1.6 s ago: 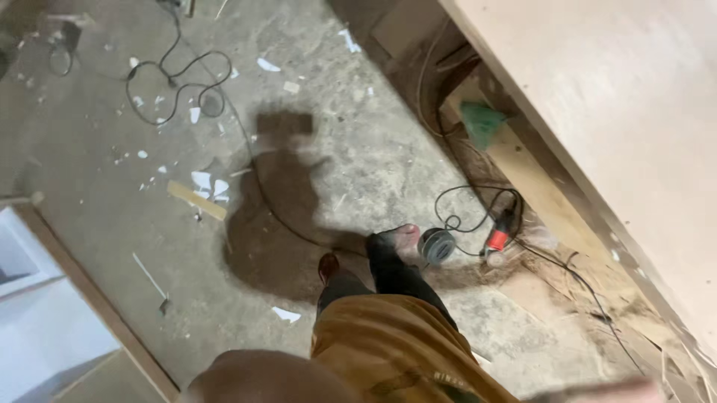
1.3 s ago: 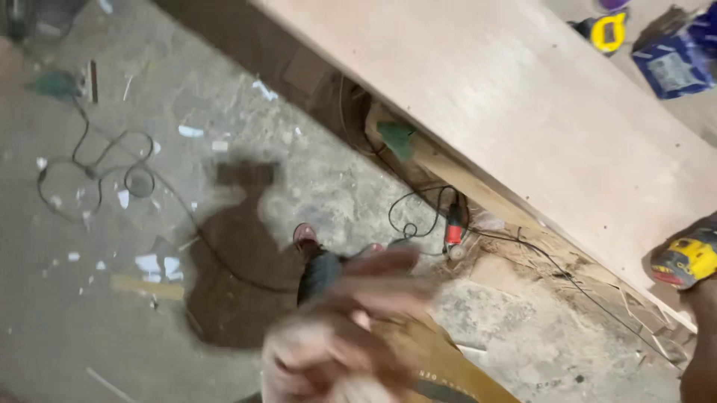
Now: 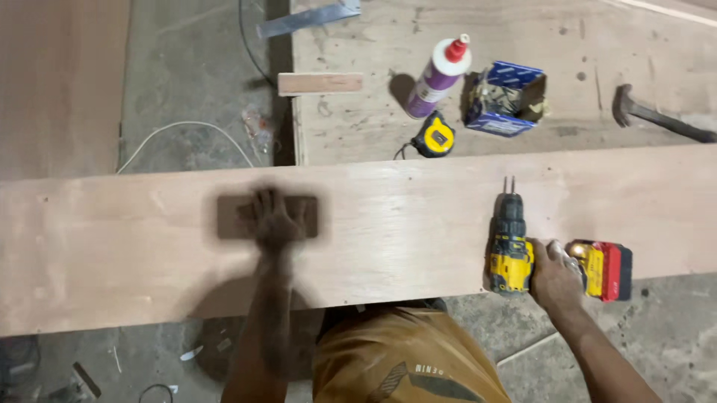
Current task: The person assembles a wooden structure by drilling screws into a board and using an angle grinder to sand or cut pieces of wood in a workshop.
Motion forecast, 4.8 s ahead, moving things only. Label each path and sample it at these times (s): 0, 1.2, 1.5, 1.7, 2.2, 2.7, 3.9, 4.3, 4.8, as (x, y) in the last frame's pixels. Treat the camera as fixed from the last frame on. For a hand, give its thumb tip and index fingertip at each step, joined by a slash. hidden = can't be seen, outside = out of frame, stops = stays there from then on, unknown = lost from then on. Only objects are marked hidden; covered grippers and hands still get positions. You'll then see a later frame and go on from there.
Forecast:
yellow and black cordless drill with red battery: (527, 257) (524, 259) (496, 267) (440, 276) (361, 280) (360, 279) (349, 274) (350, 278) (349, 268)
left hand: (301, 203)/(277, 187) (298, 192)/(270, 169) (285, 181)/(269, 184) (287, 184)/(271, 182) (221, 190)/(201, 153) (225, 183)/(191, 152) (274, 215)/(261, 177) (274, 304)/(265, 258) (127, 274)/(73, 262)
right hand: (535, 266)/(532, 240) (533, 266)/(530, 239) (501, 276)/(508, 249) (441, 287)/(452, 261) (360, 296)/(368, 254) (362, 294)/(369, 253) (356, 286)/(358, 251) (351, 292)/(355, 253) (350, 294)/(359, 253)

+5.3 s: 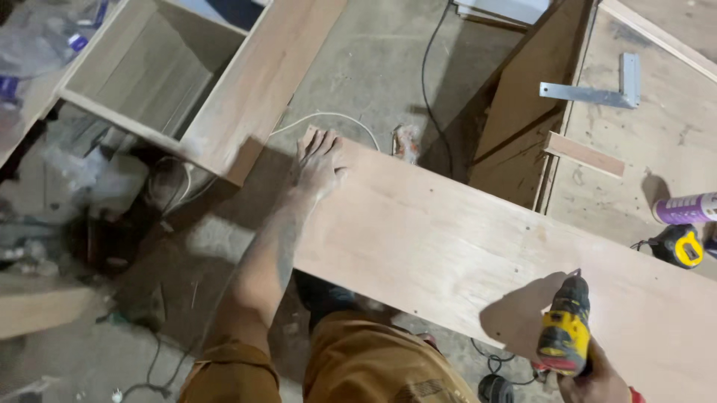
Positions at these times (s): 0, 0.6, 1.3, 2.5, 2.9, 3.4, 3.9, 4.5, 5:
yellow and black cordless drill with red battery: (567, 334) (393, 289) (328, 197) (335, 145) (334, 146) (344, 130) (356, 128) (361, 128) (363, 139)
left hand: (347, 169)/(340, 138) (357, 155)/(342, 146) (356, 150)/(343, 146) (351, 152)/(364, 153) (342, 154)/(353, 157) (346, 157)/(358, 159) (351, 162)/(362, 163) (349, 158)/(355, 162) (351, 155)/(356, 159)
right hand: (560, 371)/(569, 337) (366, 297)/(393, 293) (299, 189)/(321, 207) (316, 132)/(329, 156) (311, 137)/(330, 161) (322, 120)/(335, 142) (338, 123)/(342, 140) (338, 127)/(335, 143) (340, 137)/(338, 153)

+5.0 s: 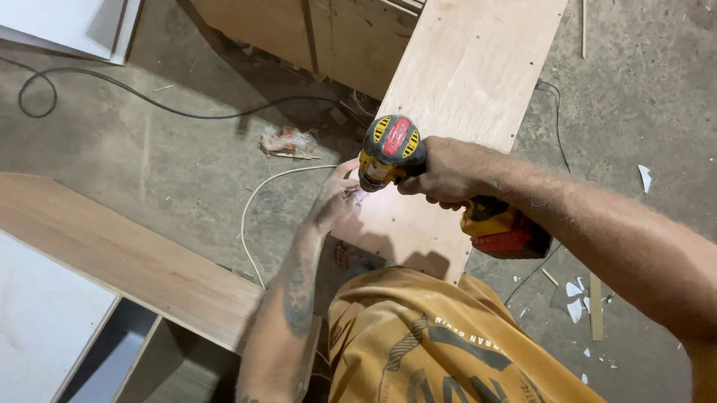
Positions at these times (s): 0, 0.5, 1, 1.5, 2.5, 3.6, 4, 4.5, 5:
yellow and black cordless drill with red battery: (408, 163) (409, 174) (411, 175) (410, 176) (404, 178) (412, 184) (424, 179) (411, 178) (528, 222)
left hand: (365, 190)/(371, 185) (359, 180)/(352, 171) (361, 181)/(352, 172) (365, 179)/(358, 172) (361, 181)/(355, 174) (363, 183)/(358, 173) (350, 173)/(346, 170) (352, 167)/(357, 187) (364, 195)/(347, 182)
right hand: (405, 188)/(419, 191) (401, 202)/(428, 205) (405, 201)/(430, 209) (408, 200)/(429, 196) (400, 203)/(418, 194) (421, 202)/(426, 183) (424, 205)/(428, 186) (420, 201)/(426, 180) (507, 244)/(507, 227)

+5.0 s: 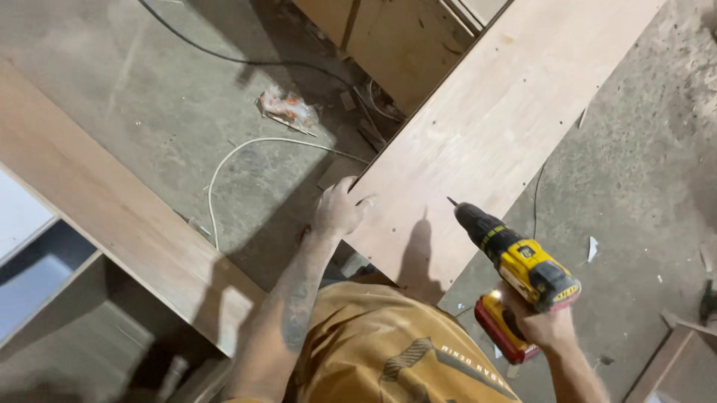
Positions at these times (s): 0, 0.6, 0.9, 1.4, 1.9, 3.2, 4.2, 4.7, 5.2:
yellow and black cordless drill with red battery: (524, 275) (554, 319) (575, 324) (622, 315) (703, 193) outside outside outside outside
left hand: (375, 198)/(359, 178) (361, 190)/(343, 179) (359, 194)/(337, 181) (443, 174)/(417, 155) (558, 54)/(542, 24) outside outside outside outside
right hand: (499, 290)/(502, 273) (539, 330)/(541, 319) (563, 336)/(565, 322) (607, 324)/(612, 319) (686, 205)/(686, 206) outside outside outside outside

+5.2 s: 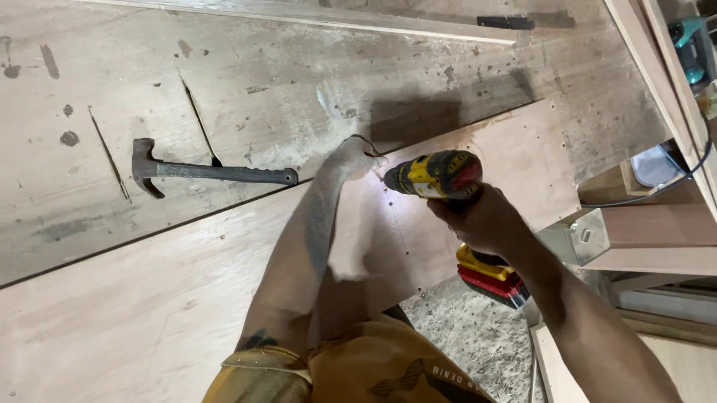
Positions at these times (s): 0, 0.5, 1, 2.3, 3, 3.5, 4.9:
yellow and black cordless drill with red battery: (446, 188) (443, 174) (442, 175) (445, 170) (435, 181) (440, 180) (430, 176)
left hand: (387, 163)/(380, 162) (387, 163)/(381, 165) (378, 179)/(383, 175) (374, 175)/(376, 176) (373, 163)/(370, 158) stops
right hand: (429, 207)/(453, 217) (423, 195)/(445, 198) (420, 199)/(444, 201) (432, 192)/(444, 191) (430, 210)/(440, 206) (433, 205)/(450, 212) (420, 203)/(431, 199)

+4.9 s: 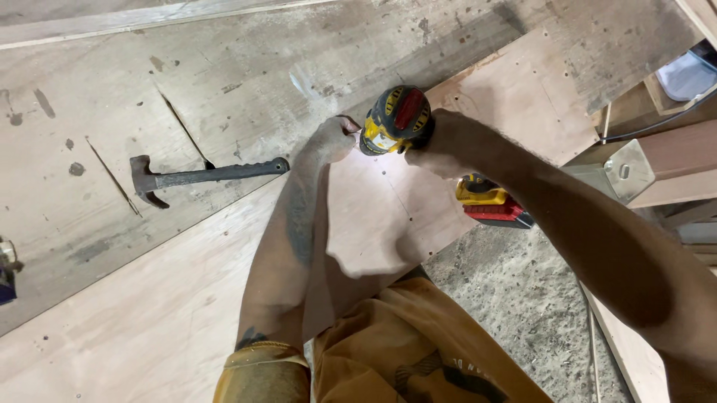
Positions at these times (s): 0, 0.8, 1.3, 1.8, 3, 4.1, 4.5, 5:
yellow and black cordless drill with red battery: (408, 130) (403, 135) (400, 139) (389, 132) (412, 127) (411, 115) stops
left hand: (361, 137)/(359, 130) (358, 132)/(358, 128) (362, 135)/(360, 131) (362, 144)/(360, 140) (361, 149)/(363, 152) (365, 146)/(369, 144) (358, 136)/(359, 125) (357, 134)/(356, 129)
right hand: (401, 158)/(416, 153) (408, 162)/(413, 153) (410, 167)/(414, 155) (389, 157)/(407, 145) (400, 152)/(419, 145) (402, 143)/(422, 134) (405, 149)/(422, 130) (408, 150)/(416, 145)

